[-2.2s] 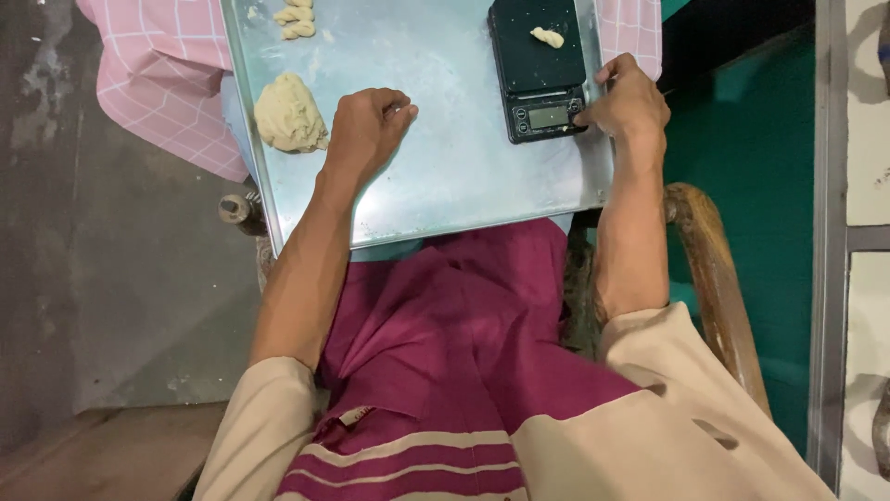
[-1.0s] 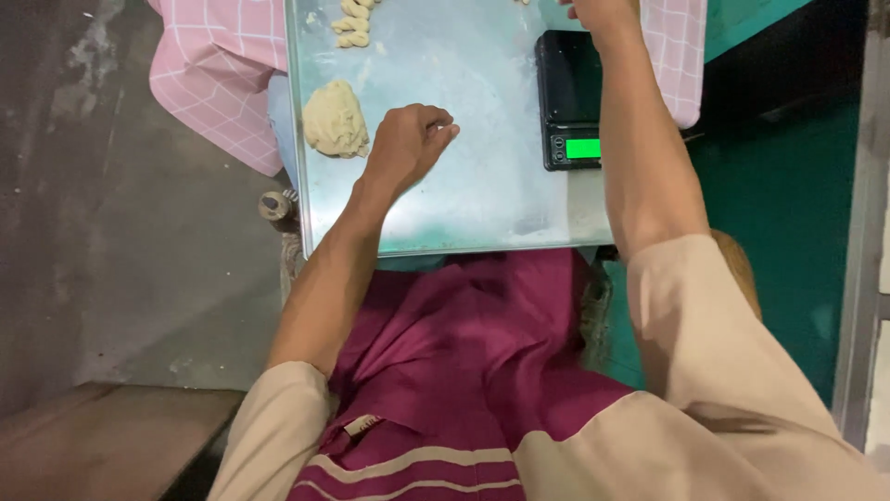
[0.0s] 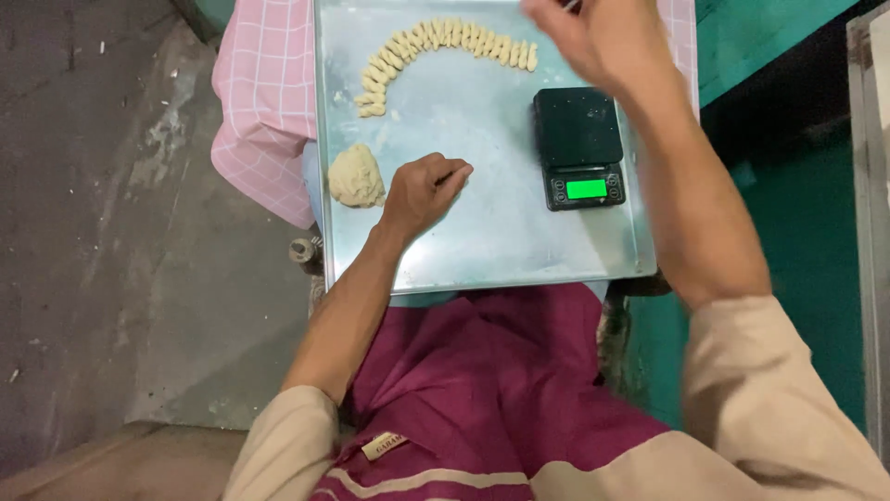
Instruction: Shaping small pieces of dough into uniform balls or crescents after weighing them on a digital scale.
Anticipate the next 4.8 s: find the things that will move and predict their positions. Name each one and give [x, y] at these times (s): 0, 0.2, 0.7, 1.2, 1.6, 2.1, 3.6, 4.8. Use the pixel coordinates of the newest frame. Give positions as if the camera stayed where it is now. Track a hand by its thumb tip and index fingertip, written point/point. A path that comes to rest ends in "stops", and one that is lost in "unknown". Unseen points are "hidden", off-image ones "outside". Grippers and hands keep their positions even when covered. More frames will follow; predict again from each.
small dough piece: hidden hidden hidden hidden [418, 176] [439, 214] [465, 167] [470, 157]
large dough lump: [356, 177] [356, 177] [372, 174] [387, 171] [391, 170] [395, 168] [347, 187] [347, 187]
left hand: [466, 169]/[463, 175] [463, 171]/[451, 184] [393, 148]/[337, 114] [400, 177]/[386, 157] [424, 177]/[423, 155] [410, 180]/[411, 150] [461, 164]/[471, 168] [465, 156]/[469, 149]
right hand: [520, 21]/[524, 8] [453, 299]/[521, 297] [497, 334]/[519, 345] [405, 177]/[403, 148] [413, 183]/[417, 169] [446, 212]/[441, 200] [466, 175]/[473, 147] [466, 167]/[473, 154]

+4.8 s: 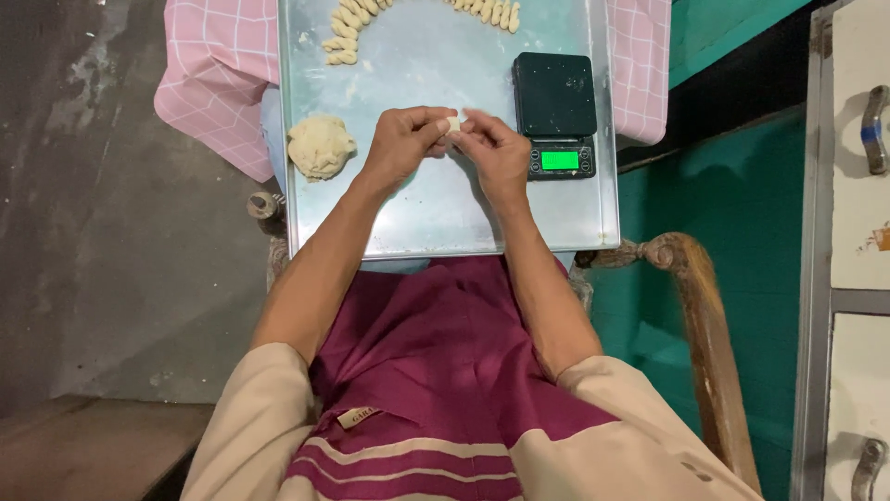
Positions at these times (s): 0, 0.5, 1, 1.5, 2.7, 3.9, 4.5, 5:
left hand: [449, 123]/[453, 116] [447, 121]/[455, 145] [457, 128]/[454, 126] [464, 125]/[458, 117] [450, 122]/[448, 114] [447, 124]/[451, 144] [446, 130]/[452, 145] [444, 124]/[442, 116]

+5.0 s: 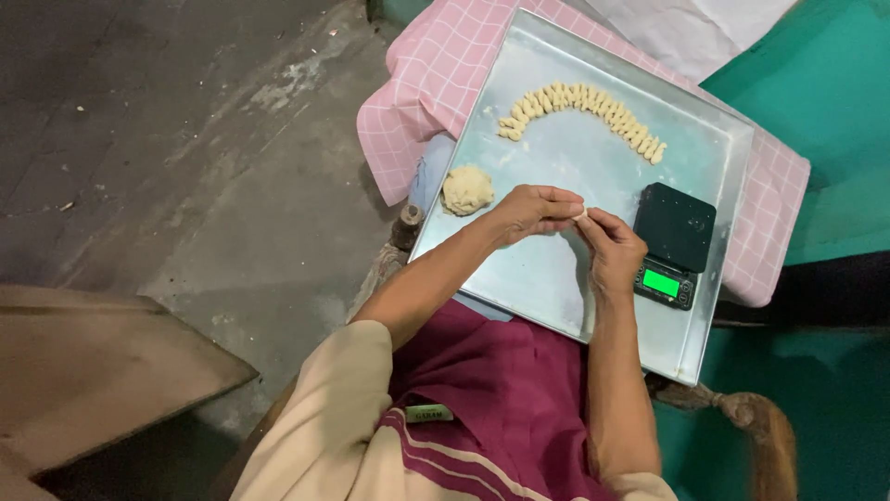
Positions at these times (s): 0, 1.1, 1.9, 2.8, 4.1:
left hand: [581, 208]/[579, 203] [585, 222]/[592, 216] [602, 255]/[614, 246] [588, 201]/[613, 210] [575, 229]/[569, 217]
right hand: [580, 219]/[591, 211] [568, 222]/[596, 199] [668, 232]/[667, 189] [610, 210]/[653, 160] [578, 235]/[585, 223]

